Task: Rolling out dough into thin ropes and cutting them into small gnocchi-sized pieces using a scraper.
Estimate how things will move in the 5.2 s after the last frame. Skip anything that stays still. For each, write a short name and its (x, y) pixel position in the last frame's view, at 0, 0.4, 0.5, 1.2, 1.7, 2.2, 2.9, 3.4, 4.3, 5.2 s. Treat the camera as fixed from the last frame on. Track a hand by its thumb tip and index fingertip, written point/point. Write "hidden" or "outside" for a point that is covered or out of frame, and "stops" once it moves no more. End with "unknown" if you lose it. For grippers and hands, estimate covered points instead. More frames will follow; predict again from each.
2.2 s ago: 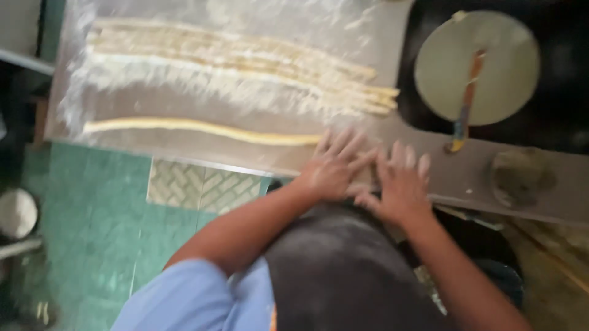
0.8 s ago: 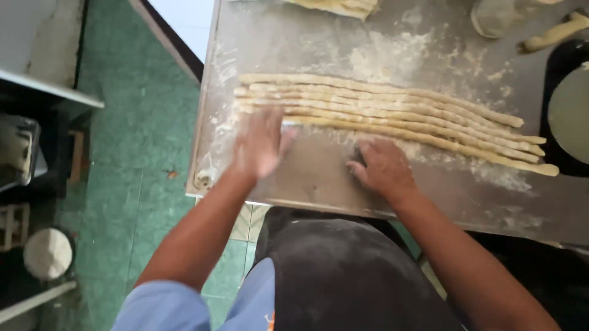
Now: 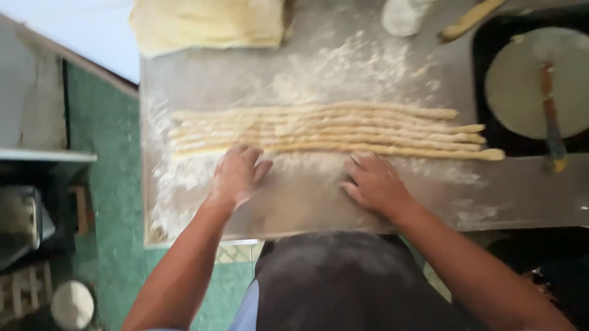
long dough rope: (336, 147) (335, 155) (335, 155) (335, 155) (339, 149) (340, 145) (343, 146) (350, 143) (332, 148) (350, 150)
left hand: (269, 161)/(260, 154) (401, 18)/(410, 0) unknown
right hand: (345, 186)/(346, 163) (427, 198)/(434, 178) (429, 198)/(438, 179) (462, 178)/(494, 155) (467, 172)/(483, 157) (480, 169)/(486, 161) (490, 133)/(496, 112) (485, 135)/(472, 107) (478, 169)/(490, 159) (384, 178)/(386, 165)

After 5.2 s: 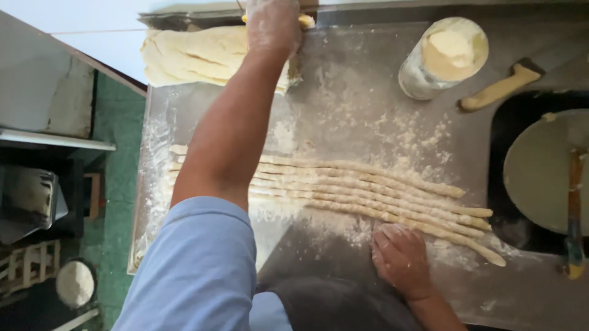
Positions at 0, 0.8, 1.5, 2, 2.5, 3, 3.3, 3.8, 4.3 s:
orange plastic dough scraper: (279, 20) (252, 244) (86, 193) (103, 168) (123, 161) (123, 126) (132, 155) (130, 129) (134, 157)
left hand: (289, 18)/(290, 15) (268, 223)/(268, 214) (125, 183)/(122, 181) (132, 178)/(130, 170) (152, 179)/(147, 166) (154, 138)/(150, 133) (159, 170)/(156, 163) (161, 142)/(154, 131) (162, 174)/(153, 165)
right hand: (373, 246)/(375, 233) (298, 207)/(293, 197) (193, 191)/(187, 144) (183, 188)/(178, 146) (184, 182)/(178, 149) (181, 184)/(183, 153) (191, 181)/(190, 147) (194, 163)/(200, 141) (192, 160)/(192, 153)

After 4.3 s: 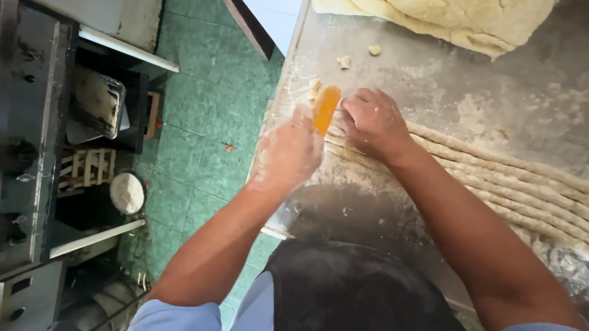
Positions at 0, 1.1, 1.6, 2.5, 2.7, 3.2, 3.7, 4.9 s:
orange plastic dough scraper: (324, 111) (354, 97) (375, 107) (385, 105) (391, 110) (410, 100) (410, 136) (436, 136)
left hand: (316, 132)/(304, 118) (346, 116)/(337, 101) (359, 127)/(357, 118) (369, 125)/(363, 112) (381, 118)/(371, 108) (390, 127)/(388, 108) (398, 150)/(391, 139) (422, 152)/(415, 143)
right hand: (344, 120)/(346, 113) (366, 119)/(367, 116) (372, 124)/(377, 121) (390, 134)/(392, 126) (390, 134)/(395, 129) (410, 134)/(413, 131) (413, 146)/(415, 137) (429, 151)/(434, 144)

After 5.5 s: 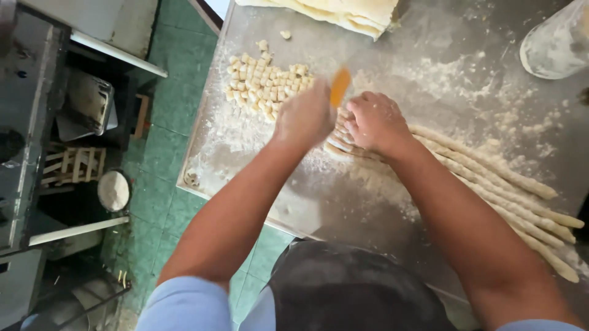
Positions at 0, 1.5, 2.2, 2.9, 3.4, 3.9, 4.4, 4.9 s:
orange plastic dough scraper: (340, 89) (370, 91) (383, 92) (403, 93) (400, 133) (419, 120) (423, 118) (434, 143)
left hand: (328, 109)/(324, 98) (357, 112)/(352, 102) (370, 118)/(364, 111) (382, 119)/(379, 110) (390, 140)/(384, 127) (403, 137)/(397, 119) (406, 139)/(401, 126) (418, 160)/(413, 150)
right hand: (347, 123)/(352, 117) (377, 128)/(380, 123) (390, 137)/(389, 130) (397, 136)/(401, 131) (408, 141)/(411, 137) (418, 142)/(419, 138) (423, 151)/(425, 141) (431, 149)/(436, 144)

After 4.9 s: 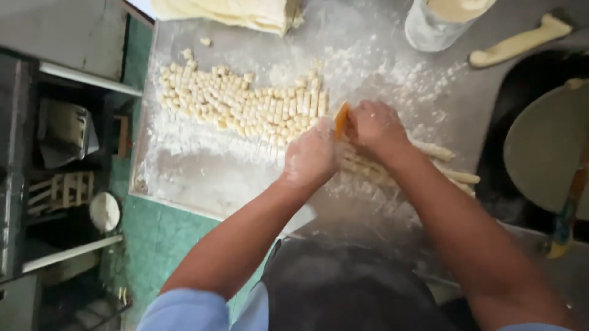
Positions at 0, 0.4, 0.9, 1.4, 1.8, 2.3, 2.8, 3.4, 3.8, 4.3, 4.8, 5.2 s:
orange plastic dough scraper: (341, 121) (355, 118) (364, 94) (366, 124) (372, 137) (391, 116) (400, 118) (415, 112) (428, 116) (443, 155) (459, 123) (465, 132)
left hand: (330, 138)/(325, 130) (339, 136)/(337, 129) (351, 119)/(346, 113) (352, 135)/(347, 128) (358, 146)/(353, 137) (375, 128)/(374, 120) (387, 129)/(382, 115) (395, 136)/(392, 128) (404, 141)/(403, 132) (423, 173)/(421, 166) (433, 152)/(431, 145) (441, 146)/(436, 136)
right hand: (347, 127)/(353, 122) (358, 126)/(361, 121) (368, 132)/(370, 127) (376, 138)/(375, 130) (381, 142)/(385, 135) (391, 143)/(391, 140) (407, 147)/(409, 144) (410, 155)/(412, 149) (421, 165)/(427, 156) (434, 165)/(438, 161) (439, 169)/(443, 169) (445, 179)/(452, 172)

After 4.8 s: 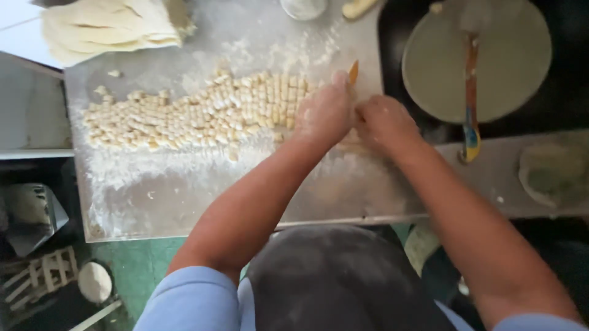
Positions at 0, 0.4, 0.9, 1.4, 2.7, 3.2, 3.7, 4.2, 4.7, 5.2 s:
orange plastic dough scraper: (352, 76) (359, 82) (298, 141) (229, 182) (218, 195) (224, 188) (249, 173) (253, 174) (264, 173) (272, 175)
bunch of short dough rope ends: hidden (366, 144) (351, 164) (344, 173) (344, 173) (307, 180) (258, 188) (260, 190) (265, 191) (276, 195)
left hand: (341, 109)/(339, 104) (345, 101)/(339, 94) (285, 152)/(277, 138) (218, 192)/(210, 181) (210, 208)/(200, 199) (211, 197)/(206, 182) (237, 186)/(238, 181) (242, 188)/(243, 186) (250, 191)/(250, 185) (262, 188)/(262, 184)
right hand: (358, 124)/(363, 123) (368, 131)/(372, 123) (345, 177)/(351, 146) (360, 113)/(363, 110) (300, 128)/(316, 111) (309, 193)/(313, 168) (261, 201)/(261, 178) (261, 197)/(259, 179) (266, 197)/(266, 183) (276, 199)/(276, 188)

